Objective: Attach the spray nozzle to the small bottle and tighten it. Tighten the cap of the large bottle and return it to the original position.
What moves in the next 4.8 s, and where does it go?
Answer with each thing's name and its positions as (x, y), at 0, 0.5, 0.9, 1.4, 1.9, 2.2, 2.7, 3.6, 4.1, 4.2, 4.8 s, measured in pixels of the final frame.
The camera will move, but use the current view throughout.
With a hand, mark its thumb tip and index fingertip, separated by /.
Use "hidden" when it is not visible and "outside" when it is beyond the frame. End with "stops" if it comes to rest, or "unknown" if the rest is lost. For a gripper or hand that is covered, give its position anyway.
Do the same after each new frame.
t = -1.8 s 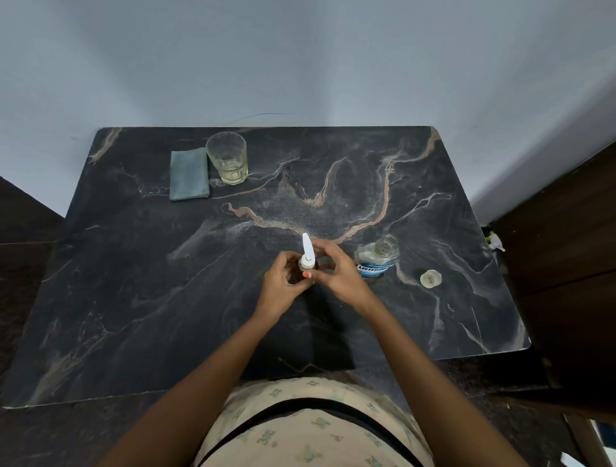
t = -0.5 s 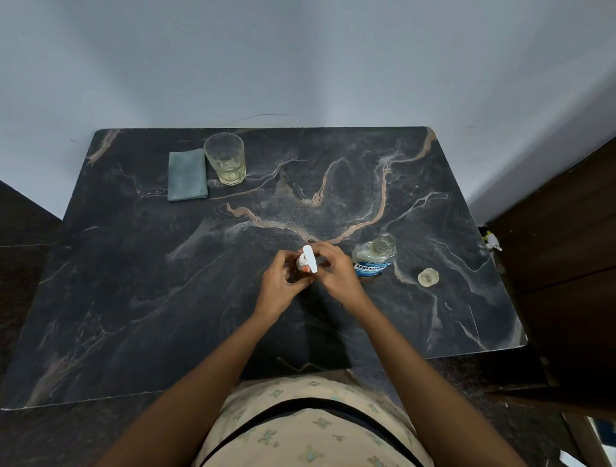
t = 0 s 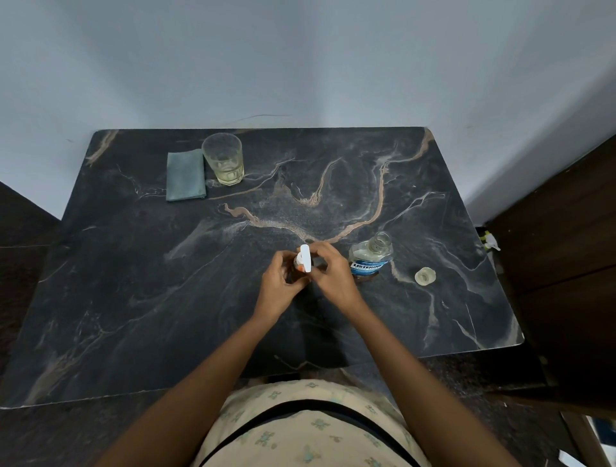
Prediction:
translucent bottle cap: (424, 276) (424, 276) (424, 276) (426, 276) (421, 261) (408, 241) (390, 237) (383, 239) (383, 239) (383, 239) (382, 244)
left hand: (309, 279)/(299, 259) (303, 282)/(289, 249) (363, 264)/(350, 220) (382, 270)/(369, 232) (374, 266)/(368, 238) stops
right hand: (303, 266)/(299, 249) (339, 286)/(332, 272) (391, 281)/(389, 268) (414, 289)/(429, 265) (411, 266)/(419, 252) (399, 251)/(398, 230) (391, 248)/(388, 225) (371, 253)/(380, 219) (372, 242)/(382, 226) (369, 240)/(386, 227) (391, 251)/(372, 233)

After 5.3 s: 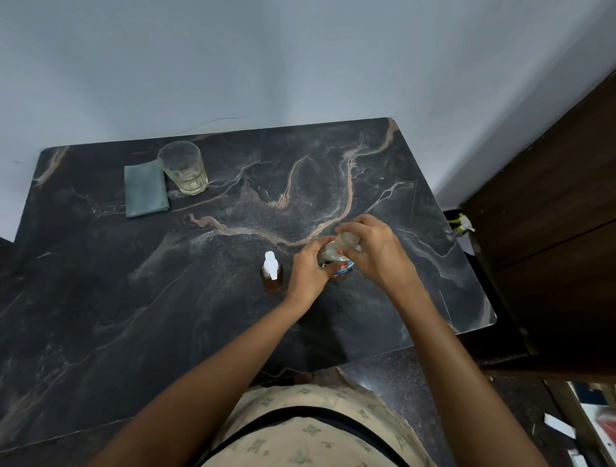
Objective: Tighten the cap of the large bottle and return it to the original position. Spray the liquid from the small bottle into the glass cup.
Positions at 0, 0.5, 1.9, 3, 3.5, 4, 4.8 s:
clear glass cup: (183, 168) (183, 168) (180, 161) (177, 215) (196, 280) (207, 281) (206, 281)
left hand: (345, 263)/(334, 238) (348, 264)/(337, 239) (188, 179)/(162, 159) (189, 246)/(163, 202) (203, 313)/(185, 267) (214, 313)/(196, 268) (224, 309)/(197, 261)
right hand: (343, 247)/(337, 229) (340, 250)/(337, 226) (200, 181)/(201, 146) (181, 237)/(188, 199) (196, 302)/(204, 262) (208, 305)/(217, 265) (278, 313)/(278, 292)

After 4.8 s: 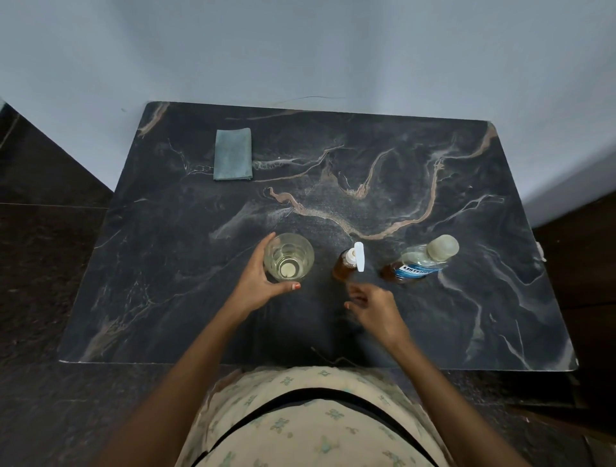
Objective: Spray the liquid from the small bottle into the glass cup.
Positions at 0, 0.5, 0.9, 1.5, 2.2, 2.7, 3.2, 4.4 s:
small amber bottle with white pump nozzle: (347, 262) (348, 262) (347, 264) (336, 266) (324, 271) (323, 270) (327, 268) (328, 273)
right hand: (346, 304)/(348, 283) (343, 280)/(339, 245) (331, 279)/(336, 255) (320, 266)/(332, 239) (316, 276)/(312, 247) (314, 273)/(310, 245) (319, 273)/(315, 244) (322, 277)/(316, 254)

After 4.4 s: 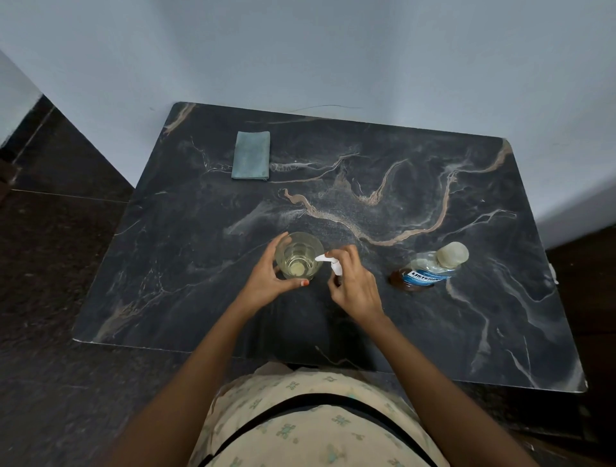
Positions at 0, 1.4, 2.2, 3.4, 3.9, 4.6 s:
small amber bottle with white pump nozzle: (337, 272) (336, 272) (336, 272) (359, 267) (358, 269) (357, 235)
clear glass cup: (299, 256) (299, 256) (299, 256) (299, 256) (299, 257) (303, 229)
left hand: (308, 284)/(290, 234) (311, 285)/(290, 234) (310, 284)/(291, 235) (306, 284)/(290, 234) (318, 290)/(285, 244) (319, 254)/(293, 221)
right hand: (331, 277)/(327, 253) (330, 276)/(325, 249) (329, 276)/(324, 247) (339, 274)/(349, 251) (336, 282)/(361, 257) (341, 246)/(356, 235)

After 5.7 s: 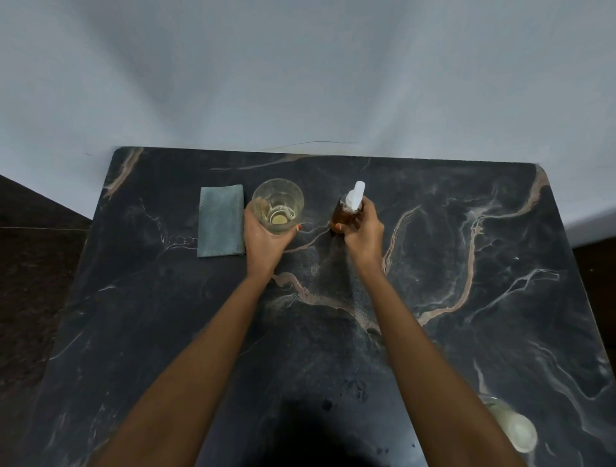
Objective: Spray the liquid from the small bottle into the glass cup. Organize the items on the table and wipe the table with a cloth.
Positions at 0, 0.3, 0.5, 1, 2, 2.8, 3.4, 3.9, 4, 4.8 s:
large Listerine bottle: (495, 412) (495, 412) (495, 412) (495, 412) (495, 412) (463, 364) (434, 235) (423, 215) stops
translucent bottle cap: (519, 431) (519, 431) (519, 431) (519, 431) (519, 431) (500, 371) (463, 214) (449, 193) stops
left hand: (299, 226)/(263, 200) (302, 228)/(262, 198) (298, 236)/(256, 202) (307, 297)/(274, 258) (433, 422)/(417, 369) (442, 367)/(436, 333) (422, 243)/(415, 218) (414, 223)/(407, 202) (414, 223)/(406, 201) (393, 256)/(382, 230)
right hand: (340, 227)/(354, 198) (338, 228)/(352, 198) (337, 233)/(353, 205) (345, 281)/(354, 261) (466, 434)/(472, 422) (463, 371)/(477, 351) (442, 247)/(452, 227) (431, 225)/(440, 207) (431, 225)/(440, 206) (415, 256)/(424, 238)

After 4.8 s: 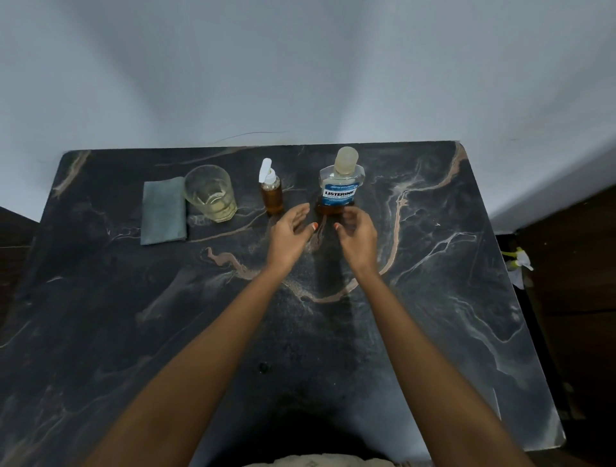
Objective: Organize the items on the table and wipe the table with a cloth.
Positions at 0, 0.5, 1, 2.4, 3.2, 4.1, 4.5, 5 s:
folded grey-green cloth: (164, 211) (164, 211) (163, 210) (201, 306) (285, 381) (337, 341) (253, 350) (366, 327)
left hand: (315, 227)/(306, 205) (236, 247)/(231, 230) (142, 231)/(138, 220) (186, 321)/(186, 310) (261, 400)/(257, 379) (202, 369)/(195, 334) stops
right hand: (337, 226)/(345, 210) (257, 249)/(259, 236) (173, 237)/(180, 224) (197, 328)/(200, 319) (302, 402)/(313, 385) (315, 349)/(331, 322) (232, 381)/(237, 356) (348, 330)/(359, 305)

